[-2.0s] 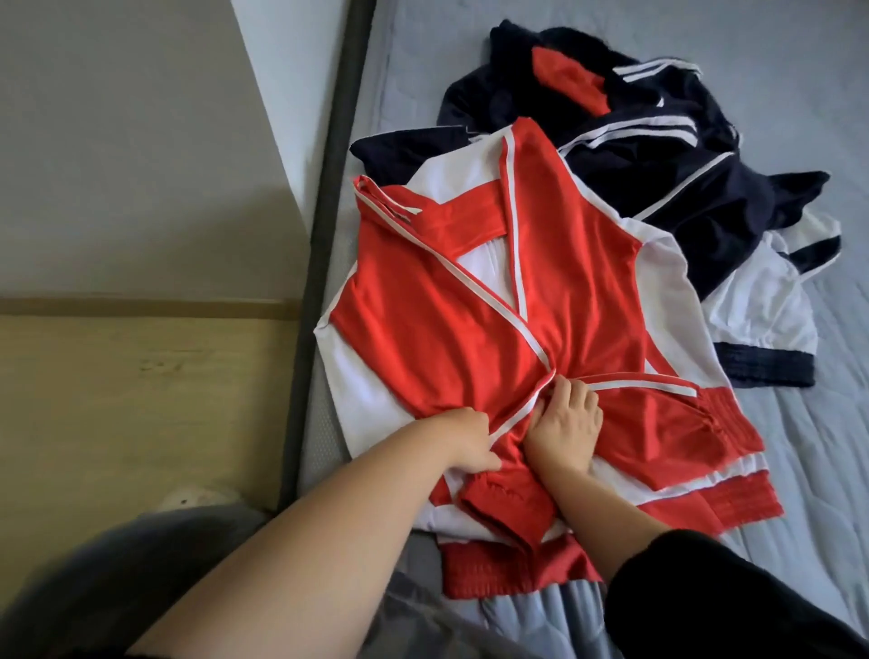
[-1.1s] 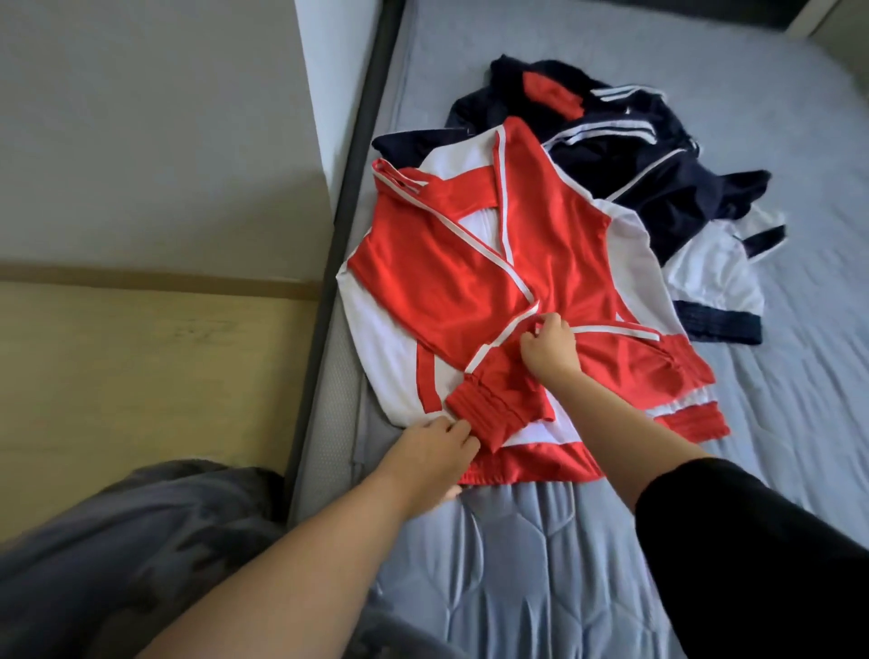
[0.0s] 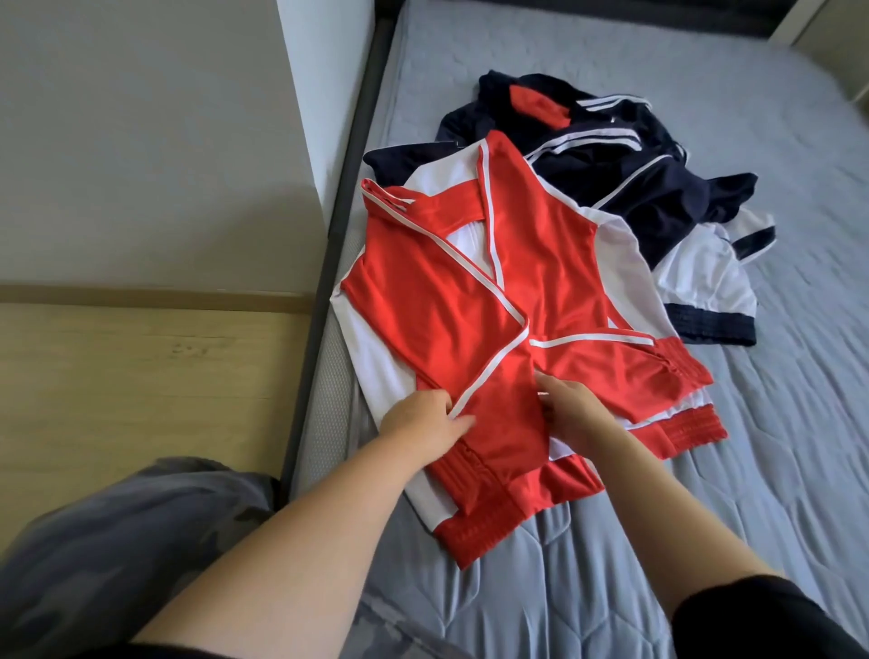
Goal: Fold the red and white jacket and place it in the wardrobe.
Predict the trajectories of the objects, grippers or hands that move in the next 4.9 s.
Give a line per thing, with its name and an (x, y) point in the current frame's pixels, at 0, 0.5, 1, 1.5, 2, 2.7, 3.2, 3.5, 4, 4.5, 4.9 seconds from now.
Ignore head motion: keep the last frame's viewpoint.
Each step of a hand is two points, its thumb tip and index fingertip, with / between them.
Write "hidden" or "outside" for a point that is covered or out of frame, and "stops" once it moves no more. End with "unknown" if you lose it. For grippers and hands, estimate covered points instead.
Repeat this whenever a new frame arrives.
red and white jacket: (513, 330) (511, 330) (510, 330) (511, 332) (511, 345) (502, 321) (493, 310) (492, 298) (496, 296) (507, 354) (510, 354)
left hand: (473, 414)/(450, 418) (449, 433)/(465, 415) (447, 410)/(448, 422) (448, 416)/(435, 434) (373, 318)/(381, 321) (334, 293)/(322, 286) (393, 253)/(398, 232) (386, 209)/(355, 189) (386, 172)/(391, 163) (425, 312)/(418, 326) (411, 282)/(412, 294)
right hand: (521, 374)/(514, 393) (512, 367)/(524, 380) (501, 375)/(492, 390) (521, 385)/(526, 362) (440, 280)/(455, 246) (422, 304)/(440, 276) (462, 242)/(456, 236) (488, 150)/(498, 133) (525, 146)/(514, 151) (608, 308)/(582, 293) (567, 260)/(565, 275)

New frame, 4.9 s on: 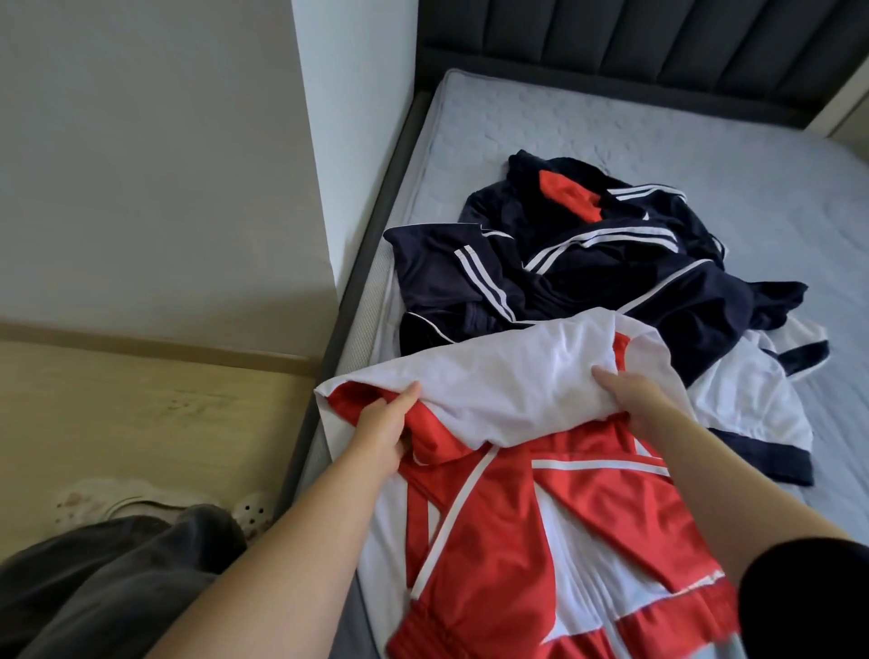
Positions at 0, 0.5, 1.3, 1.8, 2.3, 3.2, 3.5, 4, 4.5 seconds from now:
red and white jacket: (523, 473) (522, 472) (519, 474) (518, 477) (515, 466) (509, 448) (496, 408) (508, 457) (497, 451)
left hand: (418, 383)/(418, 391) (373, 358)/(388, 374) (450, 450)/(420, 462) (411, 433)/(385, 434) (440, 415)/(418, 373) (370, 333)/(375, 325) (371, 303)/(386, 298) (386, 508)/(395, 509) (373, 447)/(343, 398)
right hand: (593, 367)/(590, 382) (599, 335)/(595, 358) (620, 351)/(623, 373) (613, 359)/(631, 350) (546, 378)/(556, 347) (586, 310)/(579, 310) (635, 289)/(629, 291) (635, 519)/(621, 495) (527, 529)/(505, 445)

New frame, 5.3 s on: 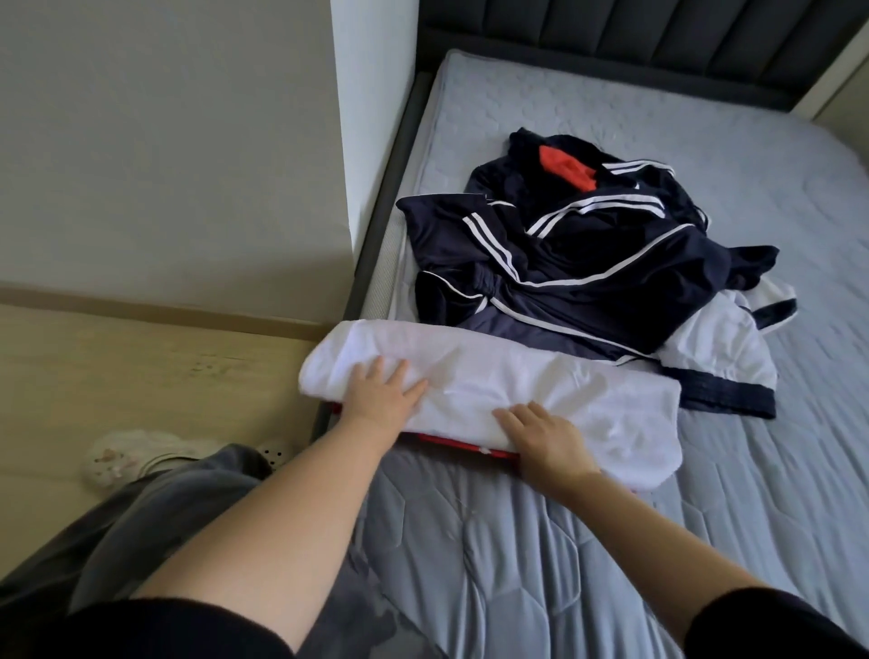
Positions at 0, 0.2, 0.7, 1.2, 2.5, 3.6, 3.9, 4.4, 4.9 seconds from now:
red and white jacket: (486, 394) (485, 403) (486, 418) (484, 406) (488, 411) (475, 413) (476, 413) (479, 412) (487, 418)
left hand: (402, 416)/(428, 373) (443, 439)/(444, 377) (458, 435)/(458, 388) (487, 474)/(529, 432) (447, 393)/(440, 356) (382, 293)/(374, 322) (389, 325)/(379, 331) (421, 329)/(434, 304) (414, 354)/(399, 330)
right hand: (523, 455)/(500, 413) (495, 453)/(487, 426) (631, 419)/(659, 428) (624, 478)/(629, 497) (555, 425)/(587, 397) (478, 379)/(502, 354) stops

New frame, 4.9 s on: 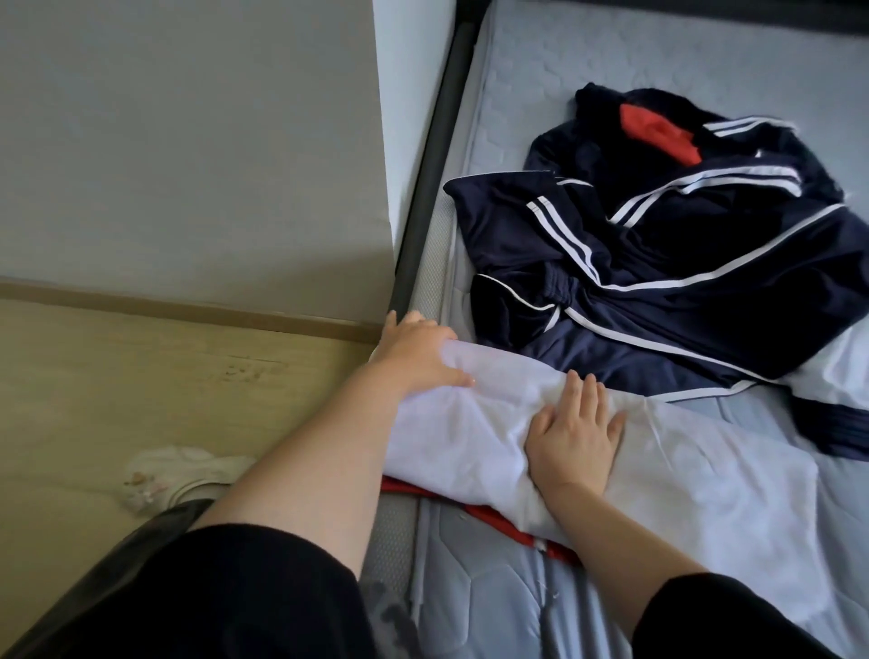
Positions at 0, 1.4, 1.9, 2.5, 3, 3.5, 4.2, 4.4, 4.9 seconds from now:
red and white jacket: (563, 462) (570, 468) (538, 460) (552, 461) (554, 460) (553, 460) (551, 457) (552, 457) (552, 416)
left hand: (472, 380)/(451, 345) (432, 390)/(422, 370) (533, 398)/(541, 389) (517, 419)/(505, 366) (535, 450)/(525, 387) (556, 469)/(557, 406) (557, 477)/(555, 413) (553, 477)/(553, 412) (510, 404)/(501, 354)
right hand: (549, 413)/(576, 377) (539, 411)/(506, 405) (559, 400)/(516, 420) (577, 490)/(573, 455) (584, 463)/(584, 460) (644, 430)/(637, 464) (616, 445)/(631, 472) (606, 434)/(604, 474) (626, 367)/(608, 401)

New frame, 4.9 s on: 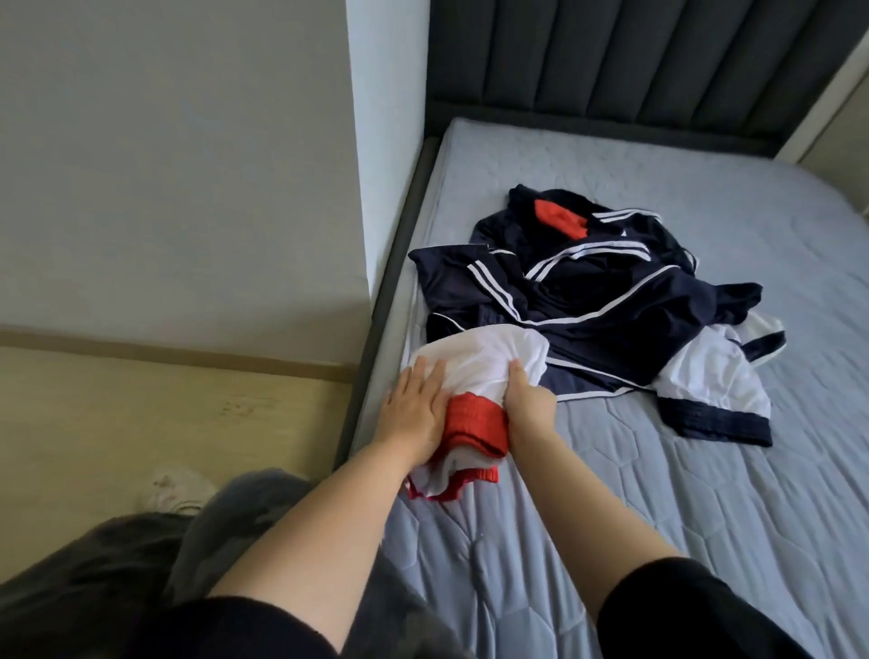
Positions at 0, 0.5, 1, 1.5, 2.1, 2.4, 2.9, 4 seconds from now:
red and white jacket: (472, 397) (161, 302) outside hidden hidden hidden hidden hidden
left hand: (443, 386)/(439, 357) (137, 300)/(147, 290) outside unknown
right hand: (514, 359)/(513, 390) (207, 236)/(212, 275) outside unknown

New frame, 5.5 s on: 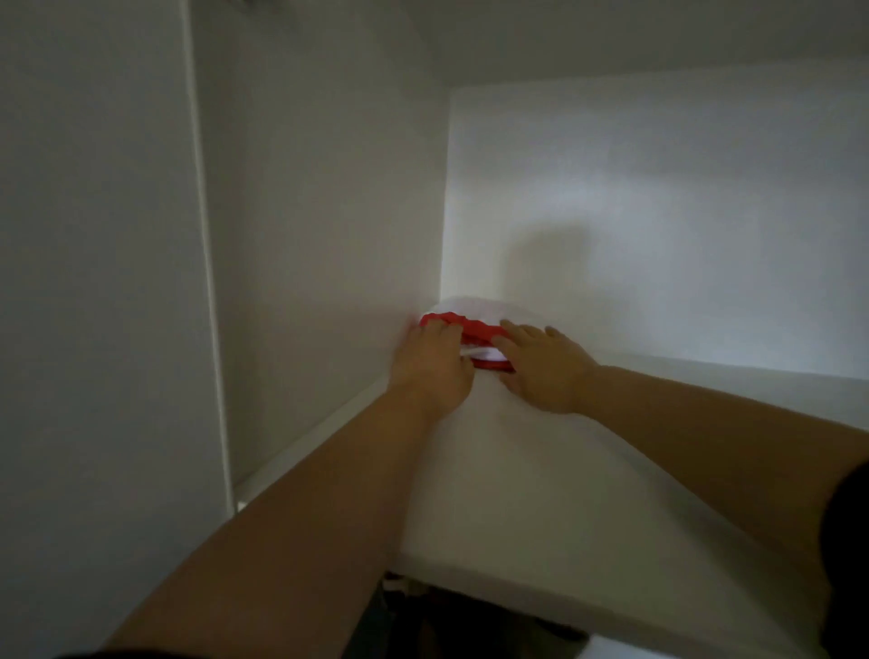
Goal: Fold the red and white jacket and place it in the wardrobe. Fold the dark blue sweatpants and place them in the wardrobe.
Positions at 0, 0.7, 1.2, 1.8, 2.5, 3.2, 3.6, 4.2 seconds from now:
red and white jacket: (475, 330) (674, 539) hidden hidden hidden hidden hidden hidden

